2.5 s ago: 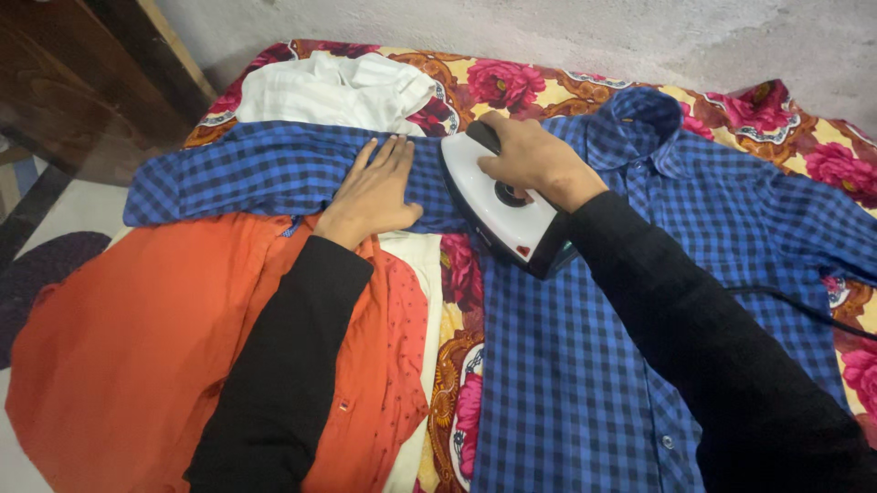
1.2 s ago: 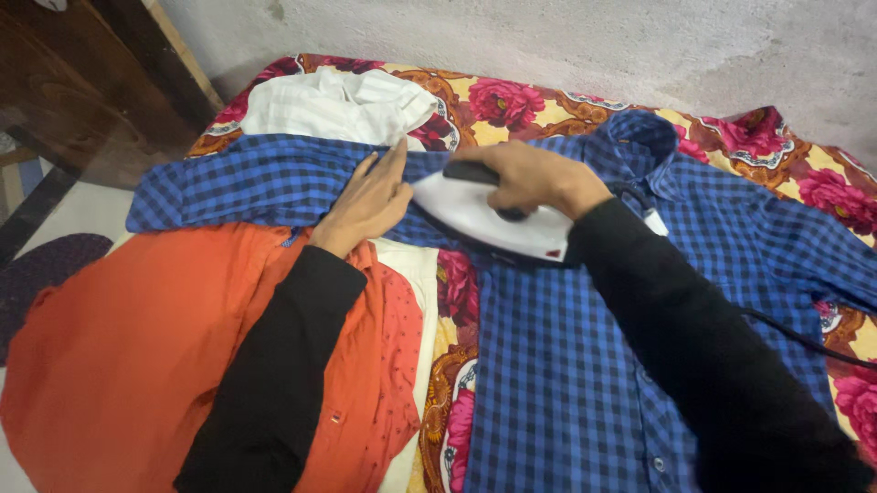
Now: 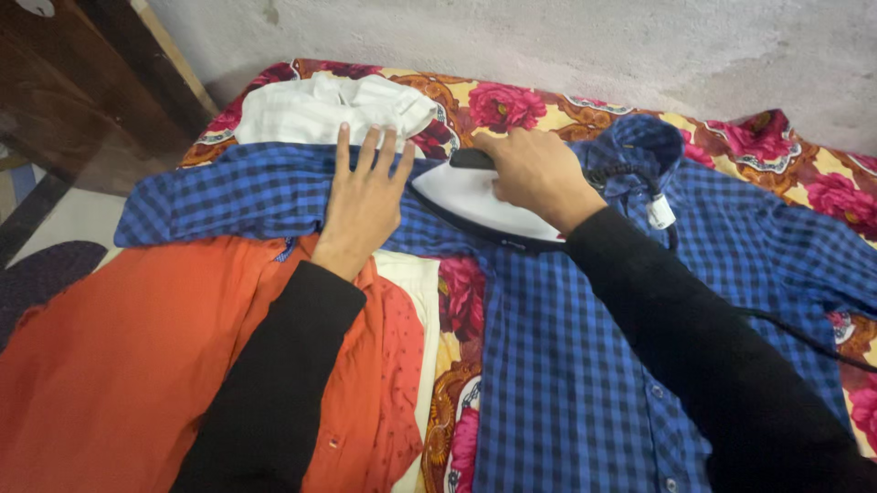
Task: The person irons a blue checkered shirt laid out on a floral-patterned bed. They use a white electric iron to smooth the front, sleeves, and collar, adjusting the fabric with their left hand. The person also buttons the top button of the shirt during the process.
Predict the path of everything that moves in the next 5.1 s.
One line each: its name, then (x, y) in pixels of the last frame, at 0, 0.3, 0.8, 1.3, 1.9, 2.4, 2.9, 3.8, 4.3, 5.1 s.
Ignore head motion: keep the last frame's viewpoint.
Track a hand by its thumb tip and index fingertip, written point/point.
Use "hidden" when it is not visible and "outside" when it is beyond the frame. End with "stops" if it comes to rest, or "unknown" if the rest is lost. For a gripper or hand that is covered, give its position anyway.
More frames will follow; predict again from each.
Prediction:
white electric iron: (489, 203) (486, 190) (486, 208) (499, 224) (499, 210) (485, 181) (478, 206) (490, 189) (491, 216) (478, 206)
left hand: (392, 192)/(408, 143) (398, 206)/(390, 170) (390, 204)/(391, 165) (392, 202)/(391, 162) (395, 204)/(394, 156) (391, 201)/(389, 154) (390, 206)/(387, 159) (391, 204)/(388, 156) (389, 206)/(386, 157) (381, 206)/(384, 160)
right hand: (499, 183)/(479, 147) (494, 177)/(473, 143) (501, 191)/(468, 158) (511, 209)/(488, 174) (512, 195)/(483, 158) (500, 163)/(472, 130) (496, 186)/(474, 158) (504, 166)/(480, 140) (504, 200)/(480, 169) (490, 177)/(477, 159)

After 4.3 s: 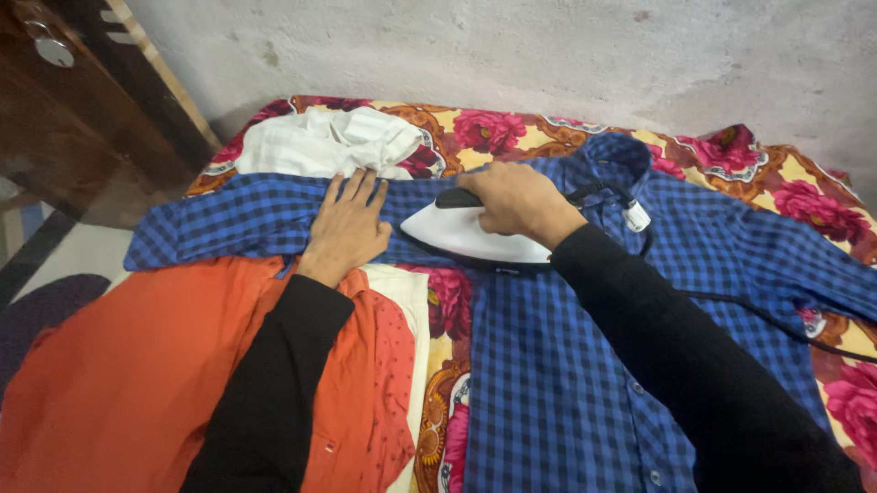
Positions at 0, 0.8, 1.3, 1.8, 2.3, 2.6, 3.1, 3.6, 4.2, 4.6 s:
white electric iron: (477, 230) (465, 222) (774, 264) outside (812, 275) (747, 259) (718, 223) (722, 284) (703, 222) (735, 225)
left hand: (384, 225)/(380, 181) (377, 226)/(379, 183) (399, 226)/(415, 183) (798, 364)/(808, 297) (786, 401)/(782, 361) (794, 464)/(808, 411) (778, 474)/(789, 418) (780, 492)/(797, 432) outside/(777, 437) (661, 244)/(675, 208)
right hand: (488, 215)/(465, 187) (475, 195)/(463, 179) (805, 233)/(833, 203) outside (835, 233)/(850, 195) (757, 224)/(756, 188) (730, 197)/(731, 160) (726, 250)/(725, 205) (714, 194)/(714, 160) (742, 193)/(752, 149)

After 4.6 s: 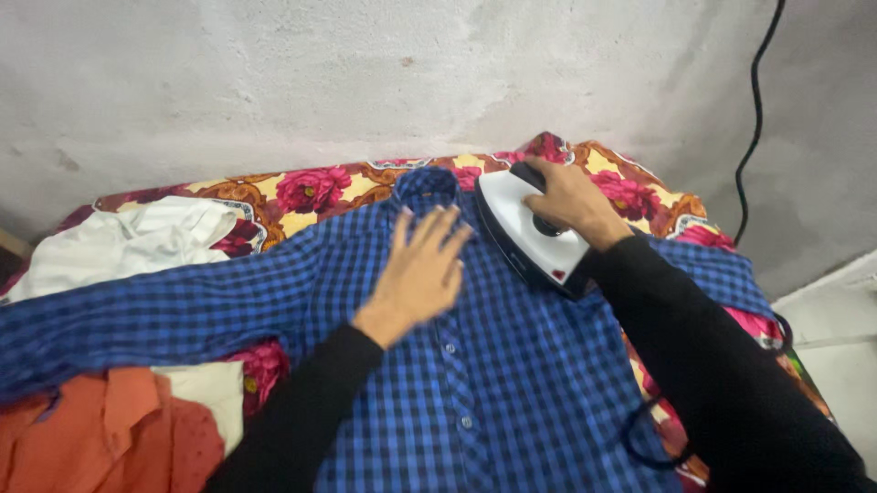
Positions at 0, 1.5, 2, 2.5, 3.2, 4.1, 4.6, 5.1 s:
white electric iron: (534, 226) (541, 214) (580, 133) (785, 210) (801, 305) (751, 303) (742, 299) (720, 315)
left hand: (459, 265)/(463, 228) (417, 233)/(417, 213) (423, 245)/(420, 225) (438, 253)/(443, 231) outside outside outside (621, 469)/(621, 409)
right hand: (528, 197)/(527, 156) (529, 208)/(528, 161) (603, 116)/(619, 104) (782, 246)/(825, 234) (792, 320)/(843, 303) (723, 339)/(729, 326) (704, 338)/(713, 338) (689, 340)/(722, 322)

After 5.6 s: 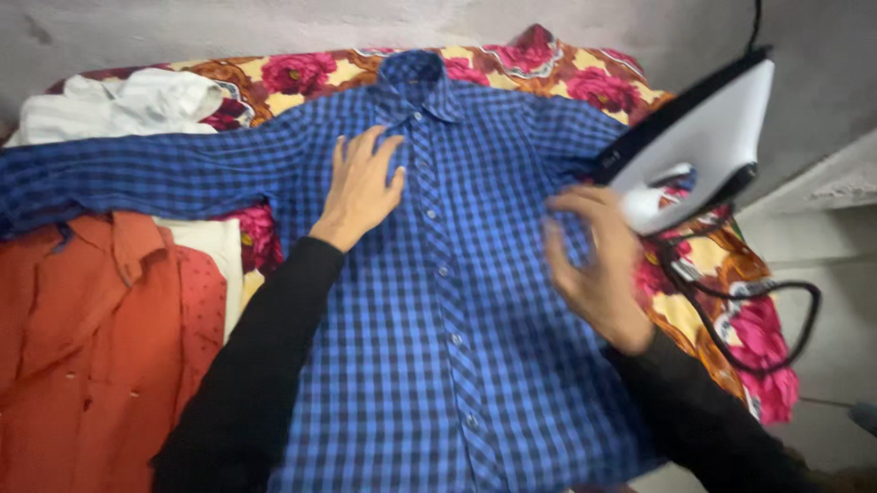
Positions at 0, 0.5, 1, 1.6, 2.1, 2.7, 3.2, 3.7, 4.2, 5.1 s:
blue checkered shirt: (444, 274) (448, 237) (445, 238) (445, 234) (448, 230) (446, 230) (452, 232) (441, 234) (447, 227) (447, 237)
left hand: (402, 172)/(398, 137) (403, 128)/(411, 110) (417, 127)/(415, 108) (409, 125)/(414, 116) (424, 120)/(417, 98) (421, 118)/(419, 106) (419, 118)/(423, 110) (394, 107)/(395, 85) (388, 80)/(370, 60) (388, 83)/(378, 62)
right hand: (550, 226)/(559, 206) (416, 129)/(423, 108) (433, 126)/(436, 113) (430, 127)/(430, 107) (437, 118)/(441, 102) (430, 126)/(436, 112) (436, 120)/(441, 106) (459, 104)/(458, 104) (427, 75)/(452, 63) (463, 77)/(472, 72)

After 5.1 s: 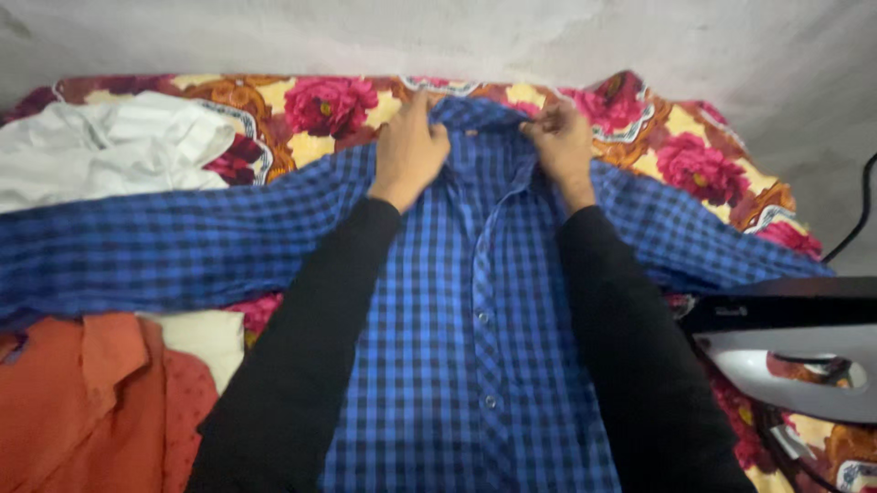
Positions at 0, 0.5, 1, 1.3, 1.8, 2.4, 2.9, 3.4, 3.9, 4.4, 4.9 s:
left hand: (434, 129)/(424, 101) (432, 123)/(425, 106) (430, 120)/(419, 119) (435, 121)/(436, 96) (440, 163)/(446, 121) (469, 138)/(486, 95) (436, 107)/(434, 78) (457, 102)/(447, 91) (447, 104)/(451, 77) (436, 81)/(423, 70) (435, 73)/(436, 62)
right hand: (525, 125)/(537, 120) (522, 114)/(526, 107) (519, 122)/(525, 112) (525, 117)/(534, 97) (471, 153)/(470, 111) (524, 133)/(554, 114) (503, 123)/(527, 115) (520, 98)/(516, 109) (522, 110)/(523, 103) (504, 113)/(528, 95) (492, 146)/(491, 99)

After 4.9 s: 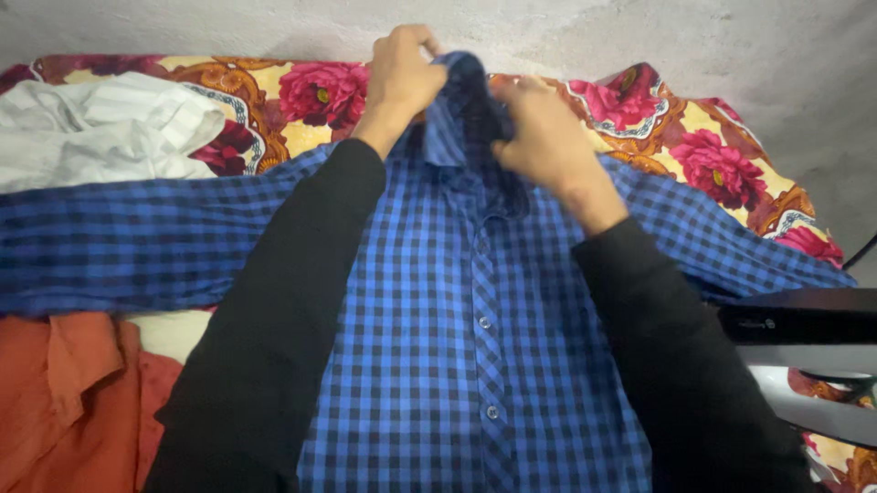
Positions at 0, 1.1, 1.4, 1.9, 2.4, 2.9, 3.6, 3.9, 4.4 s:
left hand: (435, 64)/(436, 52) (455, 90)/(435, 29) (459, 86)/(458, 29) (503, 175)/(513, 70) (450, 127)/(463, 81) (433, 103)/(438, 85) (484, 172)/(479, 133) (492, 179)/(497, 142) (505, 185)/(495, 157)
right hand: (494, 145)/(496, 94) (579, 97)/(594, 89) (581, 101)/(591, 91) (557, 92)/(569, 82) (566, 93)/(580, 86) (560, 109)/(582, 93) (516, 98)/(530, 85) (542, 103)/(562, 97) (551, 94)/(568, 76)

